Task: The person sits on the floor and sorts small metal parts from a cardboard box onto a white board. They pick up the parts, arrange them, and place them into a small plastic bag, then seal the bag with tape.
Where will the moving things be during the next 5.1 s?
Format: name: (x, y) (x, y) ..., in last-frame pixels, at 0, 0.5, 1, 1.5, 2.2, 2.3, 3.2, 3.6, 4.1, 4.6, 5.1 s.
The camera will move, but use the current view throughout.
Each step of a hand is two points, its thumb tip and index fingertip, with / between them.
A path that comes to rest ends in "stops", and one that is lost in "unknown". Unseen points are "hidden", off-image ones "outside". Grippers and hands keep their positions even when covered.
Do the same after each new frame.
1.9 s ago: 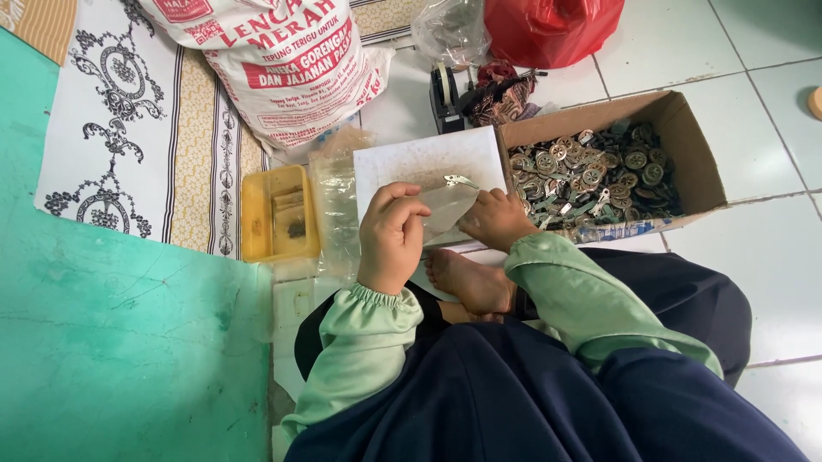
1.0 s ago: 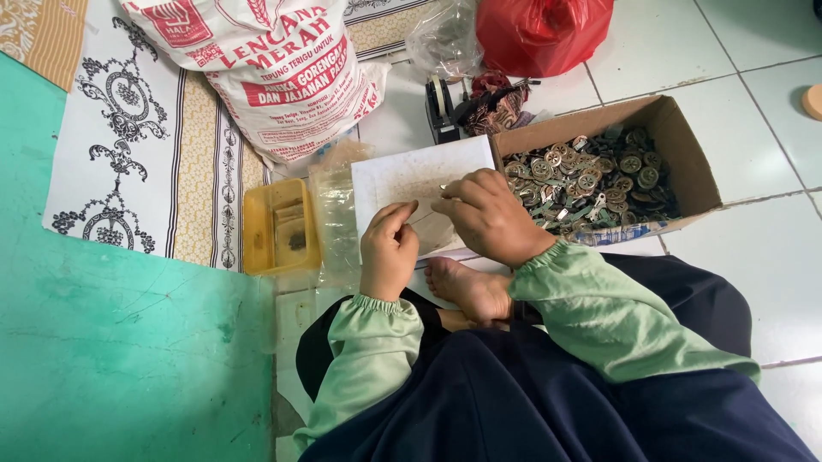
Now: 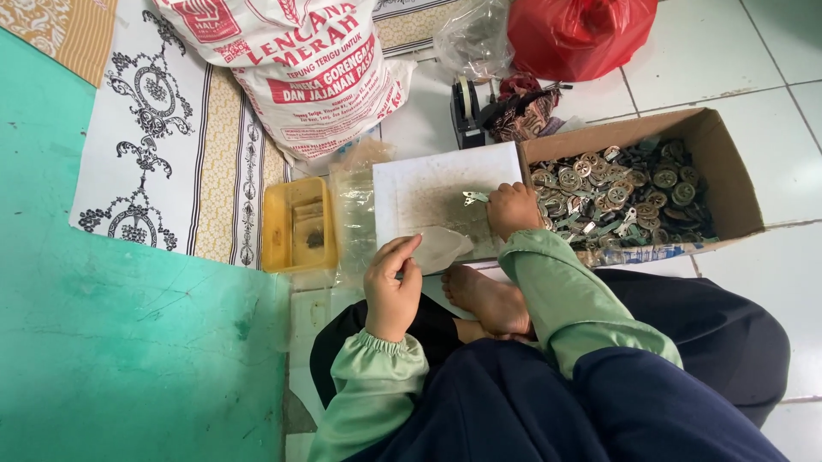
small clear plastic bag: (441, 248) (450, 224) (451, 230) (448, 232) (445, 238) (446, 232) (461, 261) (470, 209) (483, 222) stops
long flat metal lever: (478, 196) (508, 182) hidden hidden hidden hidden hidden hidden hidden hidden hidden
flat metal lever: hidden (478, 200) (478, 200) (476, 196) (490, 185) (490, 180) hidden hidden hidden hidden hidden
left hand: (407, 261)/(417, 235) (421, 233)/(432, 209) (420, 226)/(433, 203) (418, 240)/(428, 216) (417, 247)/(425, 222) (418, 241)/(425, 216) (419, 244)/(448, 241) (434, 178)/(444, 160) (471, 292)/(473, 281) (482, 277)/(481, 271) (480, 273)/(472, 275)
right hand: (489, 202)/(495, 204) (524, 194)/(517, 186) (497, 184)/(486, 178) (494, 204)/(491, 199) (497, 191)/(494, 188) (501, 184)/(496, 179) (491, 243)/(495, 243) (492, 168)/(492, 162) (519, 277)/(519, 277) (515, 277)/(514, 269) (509, 276)/(512, 270)

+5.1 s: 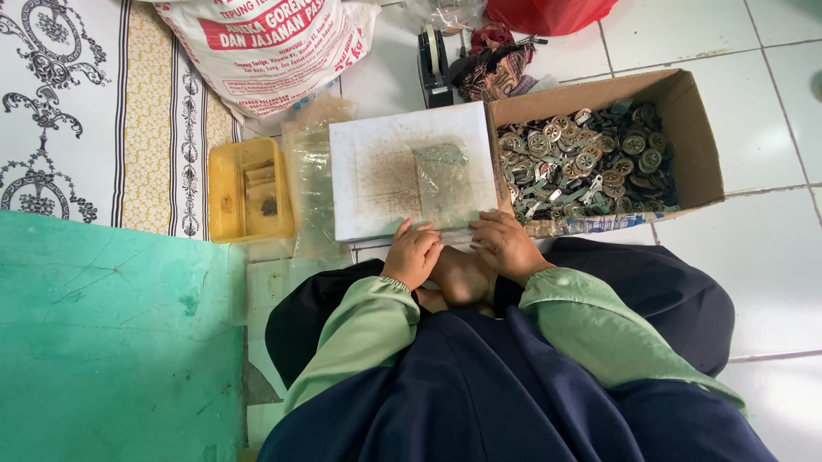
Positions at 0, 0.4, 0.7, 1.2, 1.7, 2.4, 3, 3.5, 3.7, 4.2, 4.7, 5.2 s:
small clear plastic bag: (444, 187) (444, 186) (443, 183) (443, 183) (444, 185) (443, 185) (445, 200) (445, 203) (445, 203) (447, 206) (450, 205) (444, 200)
left hand: (443, 243)/(435, 245) (431, 215)/(424, 206) (447, 234)/(443, 215) (441, 230)/(442, 218) (439, 228)/(434, 229) (445, 231)/(440, 224) (443, 234)/(440, 235) (437, 228)/(432, 226) (440, 231)/(438, 229) (433, 222)/(439, 215) (444, 232)/(448, 215) (444, 245)/(449, 212)
right hand: (473, 245)/(476, 239) (469, 214)/(474, 199) (470, 215)/(477, 190) (465, 236)/(459, 220) (470, 220)/(467, 217) (463, 214)/(465, 199) (464, 231)/(465, 230) (465, 220)/(465, 204) (464, 218)/(464, 212) (468, 223)/(466, 212) (471, 215)/(472, 202) (451, 251)/(456, 204)

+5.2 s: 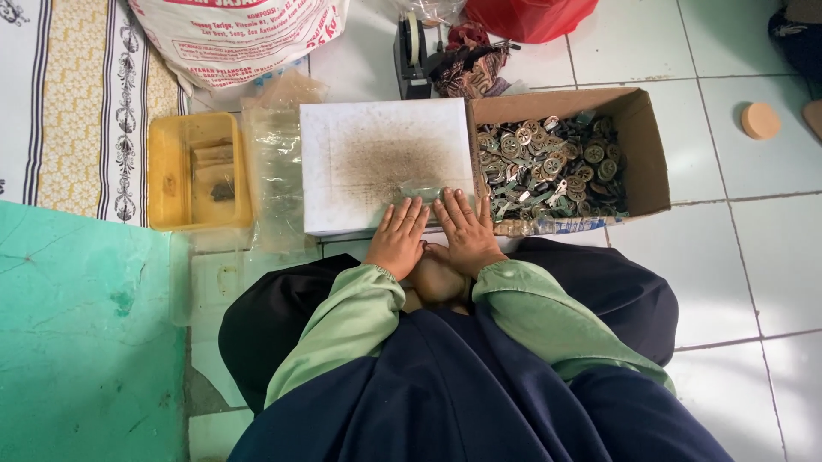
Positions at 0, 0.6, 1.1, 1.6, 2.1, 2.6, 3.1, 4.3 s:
small clear plastic bag: (424, 196) (428, 196) (425, 194) (414, 181) (419, 192) stops
left hand: (421, 242)/(429, 208) (421, 242)/(429, 210) (421, 239)/(428, 208) (409, 230)/(416, 197) (414, 227)/(416, 197) (408, 201)/(405, 205) stops
right hand: (428, 248)/(436, 201) (431, 246)/(440, 200) (430, 246)/(439, 199) (421, 232)/(427, 187) (452, 102)/(452, 95) (420, 74)/(424, 81) (422, 64)/(423, 69) (436, 92)/(441, 90)

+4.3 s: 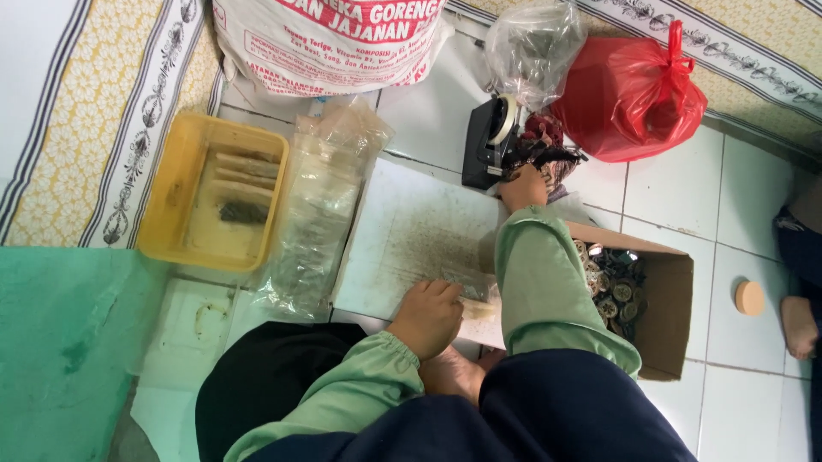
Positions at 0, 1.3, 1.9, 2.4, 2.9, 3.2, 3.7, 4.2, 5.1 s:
small clear plastic bag: (470, 302) (457, 311) (464, 307) (467, 310) (471, 308) (468, 306) (462, 316) (376, 305) (209, 202)
left hand: (461, 314)/(453, 311) (447, 305)/(449, 306) (457, 305)/(464, 302) (456, 305)/(462, 302) (450, 304)/(462, 293) (454, 319)/(459, 301) (452, 303)/(454, 302) (380, 271)/(381, 261) (107, 246)/(137, 244)
right hand: (507, 185)/(512, 185) (479, 301)/(487, 302) (471, 296)/(486, 298) (468, 301)/(484, 303) (469, 322)/(487, 291) (470, 316)/(473, 291) (475, 313)/(474, 301) (410, 275)/(407, 272) (255, 213)/(248, 212)

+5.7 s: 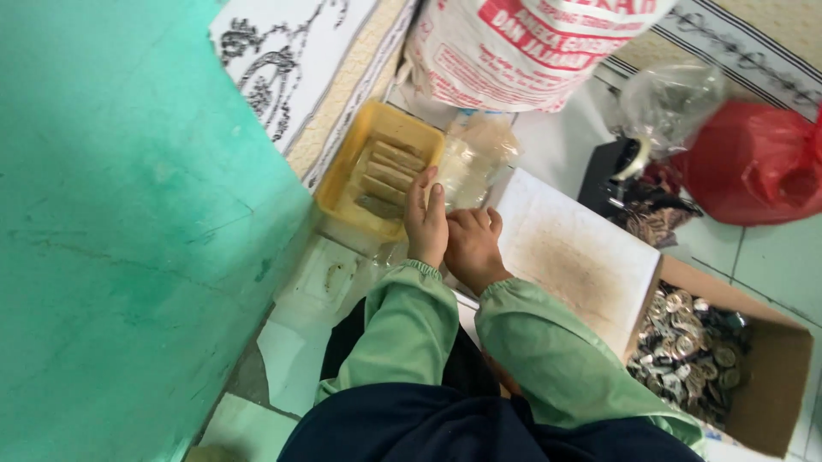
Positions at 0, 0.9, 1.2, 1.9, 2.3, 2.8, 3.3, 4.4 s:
left hand: (435, 182)/(431, 167) (585, 433)/(587, 413) (627, 443)/(633, 424) (624, 421)/(634, 387) (613, 416)/(627, 384) stops
right hand: (444, 235)/(442, 227) (569, 399)/(577, 396) (627, 416)/(630, 410) (685, 369)/(676, 353) (635, 349)/(650, 333) (655, 341)/(644, 336) (651, 347)/(641, 344) (660, 368)/(648, 359)

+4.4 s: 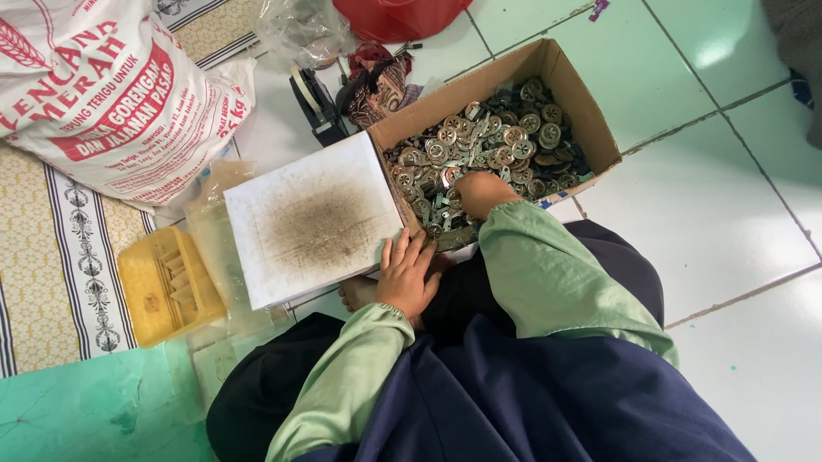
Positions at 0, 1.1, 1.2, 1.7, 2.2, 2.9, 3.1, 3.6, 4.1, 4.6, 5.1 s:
small metal clip: hidden (373, 228) (363, 222) (348, 220) stops
small metal clip: hidden hidden hidden hidden hidden hidden hidden (464, 171) (412, 209) (345, 223) (347, 227)
left hand: (438, 275)/(435, 243) (370, 238)/(365, 229) (357, 232)/(353, 224) (351, 230)/(340, 222) (350, 232)/(347, 225) (457, 216)/(452, 207) (462, 217)/(452, 203) (449, 210)/(455, 205) (411, 217)/(407, 209) (342, 245)/(336, 235) (363, 245)/(359, 236)
right hand: (470, 195)/(462, 195) (366, 232)/(368, 234) (357, 227)/(360, 225) (349, 223)/(351, 215) (366, 235)/(358, 225) (461, 184)/(470, 175) (456, 188)/(468, 175) (469, 171)/(465, 170) (410, 207)/(412, 206) (358, 221)/(359, 217) (378, 220)/(374, 209)

